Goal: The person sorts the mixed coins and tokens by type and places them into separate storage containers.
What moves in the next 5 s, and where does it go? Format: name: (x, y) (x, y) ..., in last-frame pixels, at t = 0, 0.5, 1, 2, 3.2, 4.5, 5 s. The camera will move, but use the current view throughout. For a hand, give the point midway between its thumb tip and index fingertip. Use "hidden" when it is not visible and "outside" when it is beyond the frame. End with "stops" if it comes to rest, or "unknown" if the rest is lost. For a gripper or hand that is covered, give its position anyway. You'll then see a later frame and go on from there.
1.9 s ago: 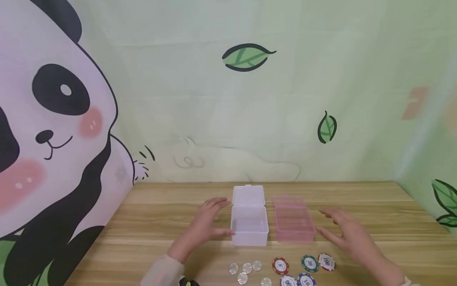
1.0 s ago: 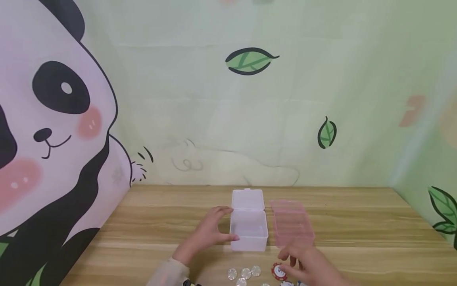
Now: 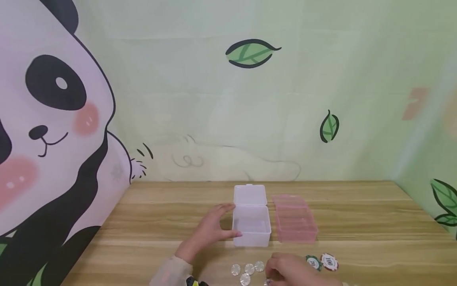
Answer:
silver coin: (268, 283) (267, 283) (266, 282) (261, 247) (242, 228) hidden hidden
right hand: (261, 272) (262, 273) (260, 272) (258, 237) (239, 220) (240, 221) (243, 213)

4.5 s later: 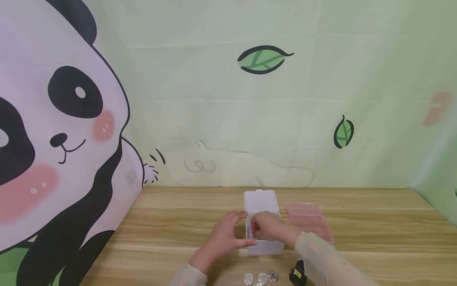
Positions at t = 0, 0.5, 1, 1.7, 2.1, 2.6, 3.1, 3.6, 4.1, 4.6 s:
silver coin: (273, 276) (273, 276) (273, 276) (271, 275) (271, 275) (271, 275) (270, 271) (270, 266) (268, 245) (262, 229)
right hand: (251, 227) (255, 220) (264, 251) (266, 266) (266, 267) (266, 266) (264, 267) (263, 256) (264, 236) (259, 223)

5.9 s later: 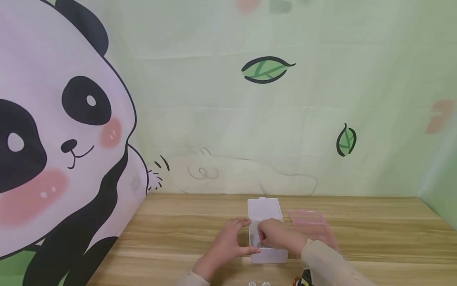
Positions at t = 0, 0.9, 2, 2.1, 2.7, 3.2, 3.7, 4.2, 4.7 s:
right hand: (258, 234) (259, 234) (261, 228) (261, 227) (264, 232) (263, 250) (262, 266) (263, 274) (264, 275)

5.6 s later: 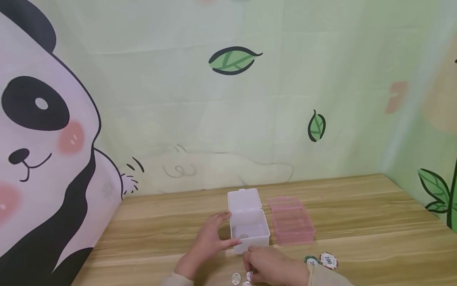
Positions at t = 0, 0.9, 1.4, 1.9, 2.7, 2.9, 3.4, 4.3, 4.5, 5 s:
silver coin: (249, 276) (249, 274) (249, 259) (249, 240) (245, 232) (244, 232) hidden hidden hidden hidden
right hand: (247, 268) (246, 262) (246, 249) (247, 232) (243, 223) (243, 224) (242, 227) (242, 226) (241, 225) (241, 221)

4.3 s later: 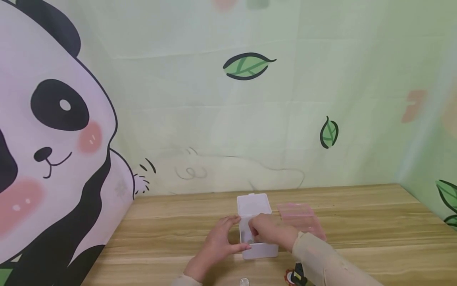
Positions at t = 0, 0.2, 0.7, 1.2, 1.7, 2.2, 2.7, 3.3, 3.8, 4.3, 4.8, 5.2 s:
right hand: (251, 230) (250, 229) (250, 226) (250, 224) (249, 239) (248, 256) (248, 275) (248, 281) stops

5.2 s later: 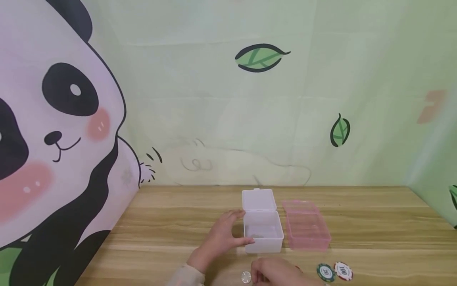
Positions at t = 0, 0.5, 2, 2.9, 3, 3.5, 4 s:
silver coin: (257, 275) (257, 264) hidden hidden hidden hidden hidden
right hand: (250, 274) (252, 254) (255, 226) stops

